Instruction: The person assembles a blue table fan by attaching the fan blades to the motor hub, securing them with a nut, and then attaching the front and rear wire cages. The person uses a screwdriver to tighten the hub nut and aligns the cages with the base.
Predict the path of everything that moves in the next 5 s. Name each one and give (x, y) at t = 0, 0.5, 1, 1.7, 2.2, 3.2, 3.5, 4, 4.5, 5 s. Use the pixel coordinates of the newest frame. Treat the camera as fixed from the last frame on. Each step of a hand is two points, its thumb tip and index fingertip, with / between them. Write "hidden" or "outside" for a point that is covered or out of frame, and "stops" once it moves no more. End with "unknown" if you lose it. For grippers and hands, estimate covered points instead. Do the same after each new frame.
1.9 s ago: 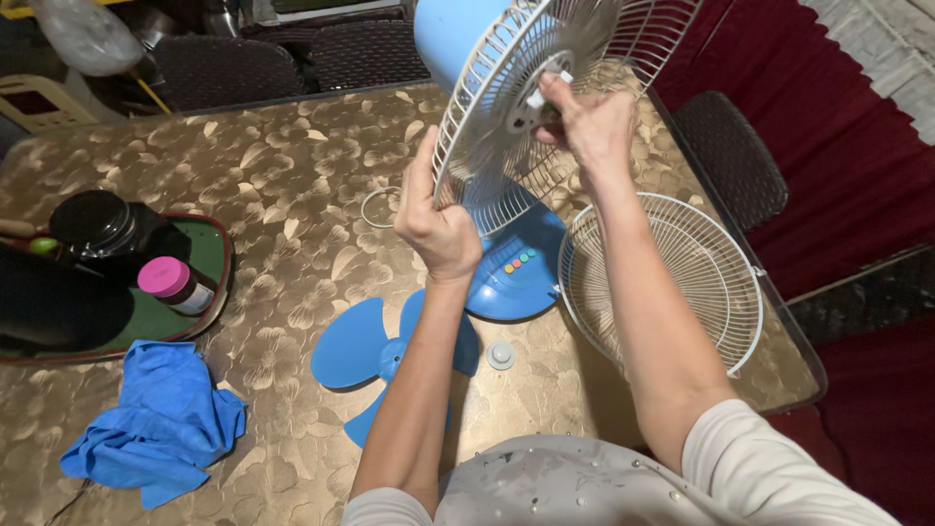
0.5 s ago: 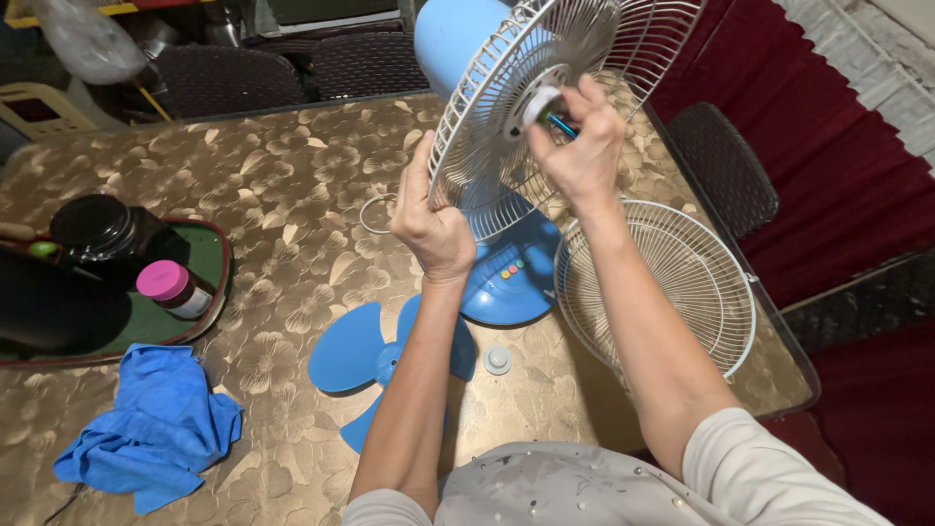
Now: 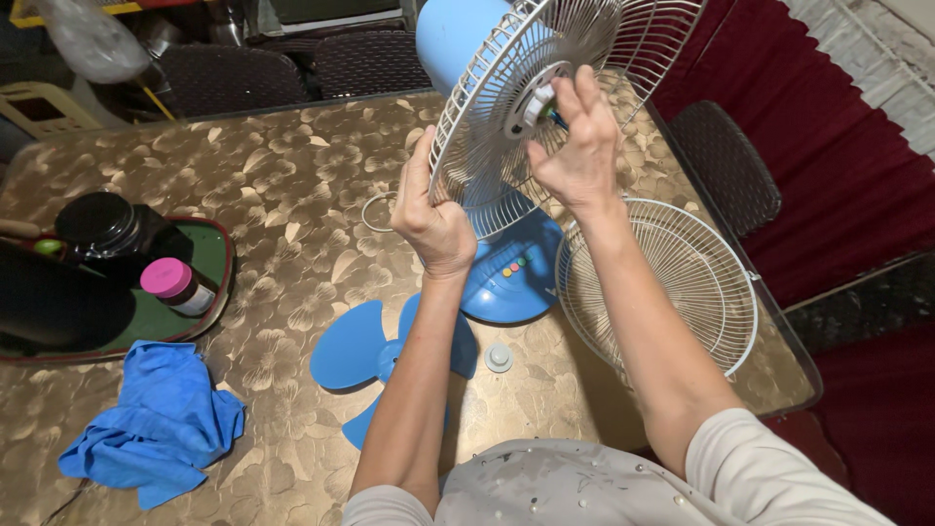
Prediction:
right hand: (534, 139)/(564, 79) (542, 131)/(575, 69) (538, 103)/(566, 86) (570, 107)/(586, 70) (553, 74)/(537, 122) (526, 130)/(550, 102) (526, 134)/(553, 108) (513, 129)/(554, 91) (522, 115)/(557, 106) (553, 77)/(541, 107)

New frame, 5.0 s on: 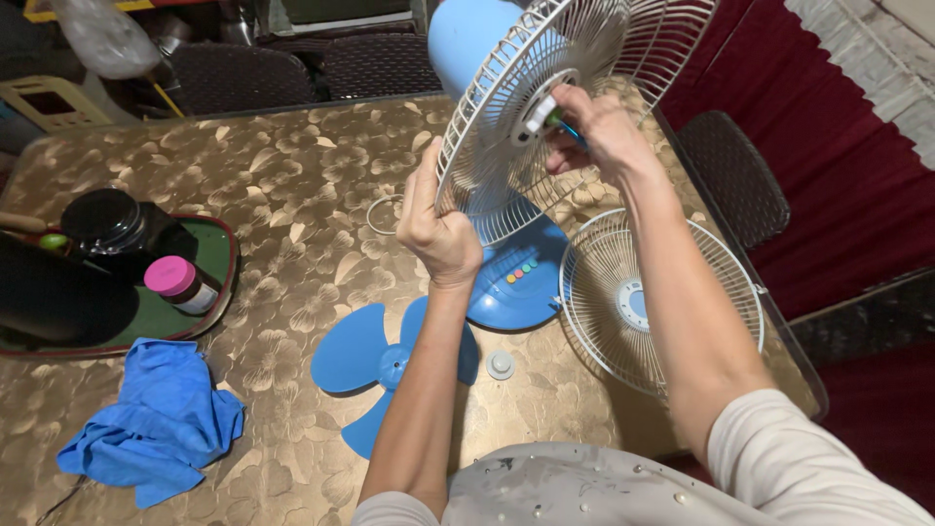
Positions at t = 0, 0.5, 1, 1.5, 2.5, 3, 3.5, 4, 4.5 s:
right hand: (564, 88)/(551, 117) (537, 130)/(562, 115) (539, 128)/(577, 121) (537, 119)/(577, 137) (538, 128)/(566, 133) (537, 124)/(583, 127) (558, 97)/(558, 120) (574, 87)/(539, 126) (575, 92)/(540, 127)

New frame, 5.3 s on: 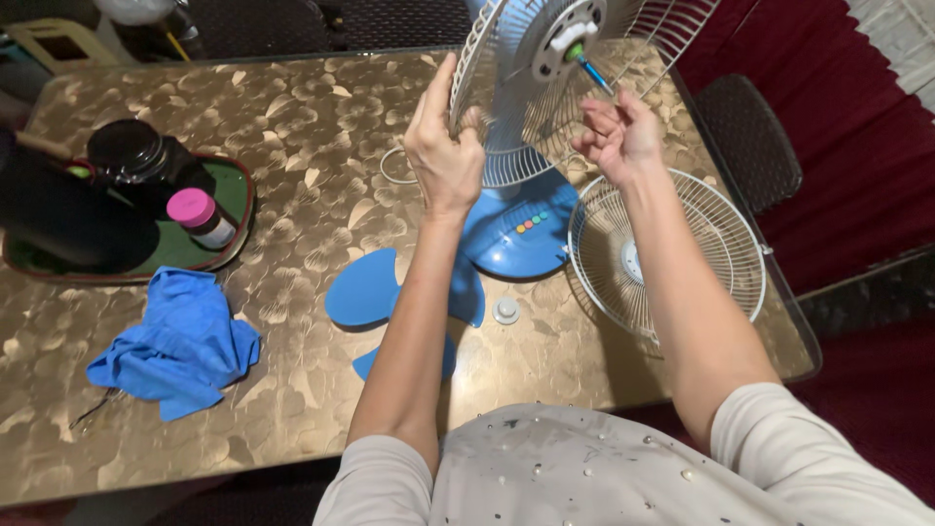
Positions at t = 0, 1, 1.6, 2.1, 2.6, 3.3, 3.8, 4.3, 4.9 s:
blue table fan with rear wire cage: (526, 51) (513, 109) (513, 109) (513, 109) (513, 109) (513, 109) (513, 109) (542, 19) (538, 25)
blue three-blade fan propeller: (399, 301) (414, 319) (447, 298) (550, 311) (640, 286) (690, 247) (671, 138) (624, 83) (613, 87)
left hand: (465, 114)/(448, 48) (408, 289)/(412, 276) (431, 275)/(408, 245) (521, 269)/(507, 273) (594, 254)/(595, 250) (609, 325)/(658, 287) (462, 115)/(416, 43) (511, 97)/outside (478, 101)/(480, 3)
right hand: (623, 88)/(587, 105) (438, 367)/(451, 365) (511, 333)/(504, 320) (632, 309)/(630, 287) (654, 289)/(662, 264) (720, 226)/(694, 197) (708, 149)/(705, 120) (668, 74)/(677, 48) (637, 102)/(650, 82)

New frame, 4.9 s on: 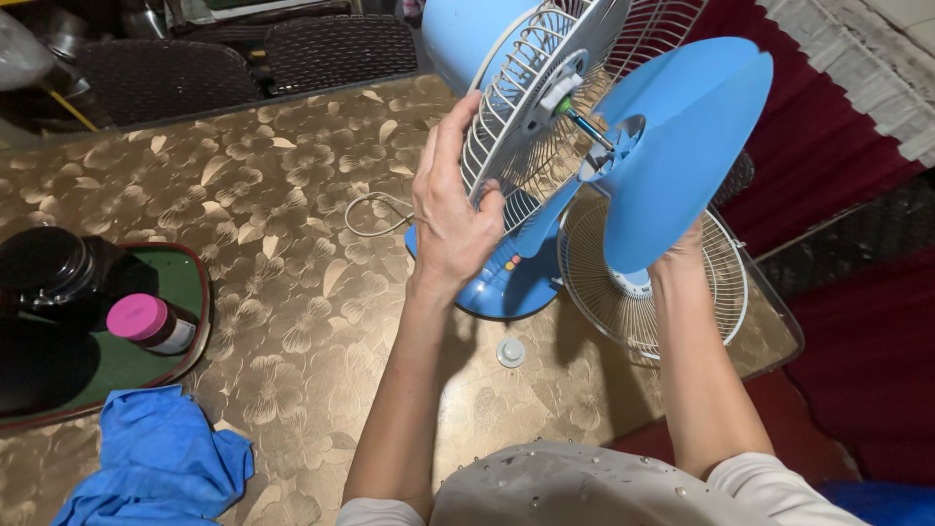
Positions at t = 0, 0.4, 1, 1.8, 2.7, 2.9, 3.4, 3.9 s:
blue table fan with rear wire cage: (516, 88) (525, 84) (525, 86) (547, 80) stops
blue three-blade fan propeller: (619, 156) (633, 157) (612, 147) (628, 137) (619, 135) (622, 136) (634, 148) (624, 142)
left hand: (477, 185)/(470, 90) (482, 196)/(473, 92) (493, 200)/(479, 90) (513, 244)/(495, 94) (502, 238)/(493, 85) (494, 240)/(490, 84) (502, 237)/(493, 87) (495, 244)/(494, 94)
right hand: (634, 158)/(641, 134) (610, 183)/(649, 134) (583, 173)/(633, 114) (662, 127)/(661, 117) (668, 120)/(667, 108) (669, 121)/(666, 113) (672, 142)/(677, 132) (670, 140)/(653, 154)

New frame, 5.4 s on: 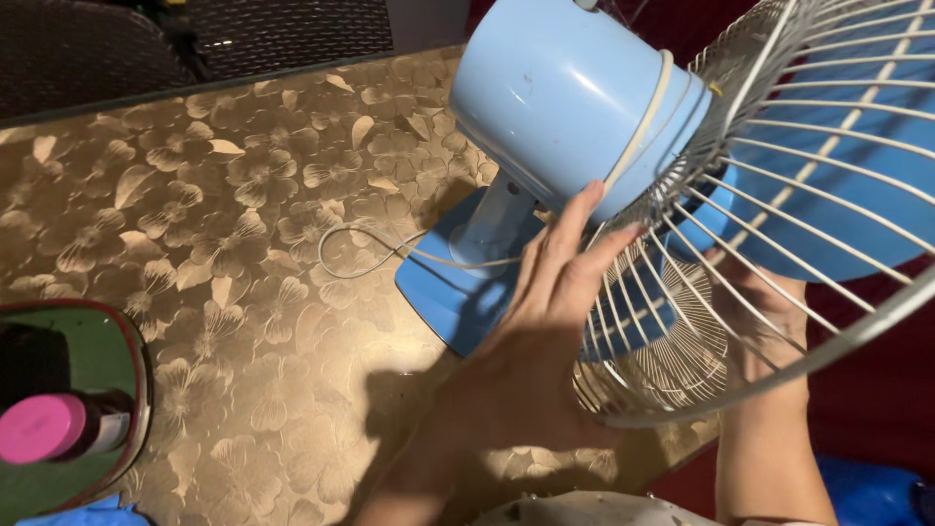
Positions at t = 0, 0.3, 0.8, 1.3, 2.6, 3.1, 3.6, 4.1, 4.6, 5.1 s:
blue table fan with rear wire cage: (650, 161) (647, 132) (678, 131) (756, 255) (697, 295) stops
blue three-blade fan propeller: (710, 212) (714, 216) (700, 193) (699, 201) (639, 203) (639, 203) (639, 203) (639, 203) (639, 203) (651, 204)
white round blade cap: (527, 403) (527, 403) (527, 403) (527, 403) (496, 403) (494, 396) (513, 341) (673, 261) (707, 267) (636, 211)
left hand: (640, 434)/(628, 224) (645, 407)/(624, 216) (638, 397)/(638, 209) (641, 417)/(630, 226) (529, 368)/(523, 360) (515, 410)/(490, 384) (560, 386)/(536, 351) (688, 357)/(647, 299) (678, 322)/(630, 251) (680, 265)/(656, 265)
right hand: (739, 257)/(751, 243) (736, 258)/(745, 234) (708, 240)/(730, 209) (717, 266)/(725, 218) (534, 442)/(525, 434) (527, 428)/(519, 411) (558, 400)/(550, 375) (770, 366)/(787, 343) (861, 393)/(845, 349) (701, 297)/(751, 270)

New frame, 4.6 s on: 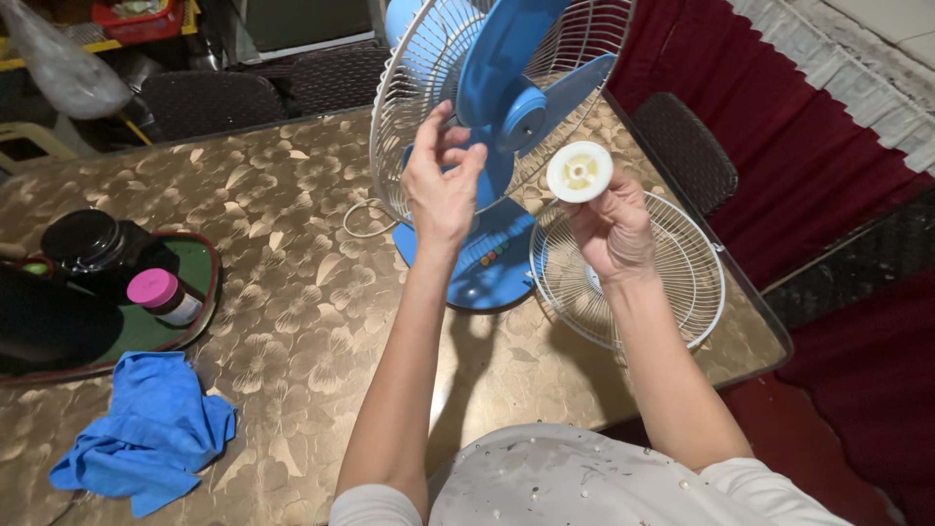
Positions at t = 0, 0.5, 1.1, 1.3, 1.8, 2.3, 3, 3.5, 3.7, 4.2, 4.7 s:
white round blade cap: (580, 171) (531, 133) (525, 128) (524, 129) (522, 129) (526, 131) (524, 131) (527, 124) stops
left hand: (481, 151)/(445, 104) (482, 116)/(481, 127) (489, 121)/(488, 140) (487, 122)/(489, 133) (488, 122)/(486, 137) (488, 125)/(488, 139) (490, 123)/(489, 140) (524, 136)/(496, 128) (524, 135)/(499, 127) (522, 128)/(493, 97) (517, 126)/(490, 103)
right hand: (598, 189)/(590, 162) (521, 153)/(547, 129) (528, 153)/(542, 129) (542, 125)/(535, 136) (523, 150)/(547, 126) (549, 118)/(538, 145) (554, 106)/(533, 151) (558, 111)/(550, 129) (550, 127)/(547, 133) (540, 136)/(561, 111) (552, 122)/(552, 115)

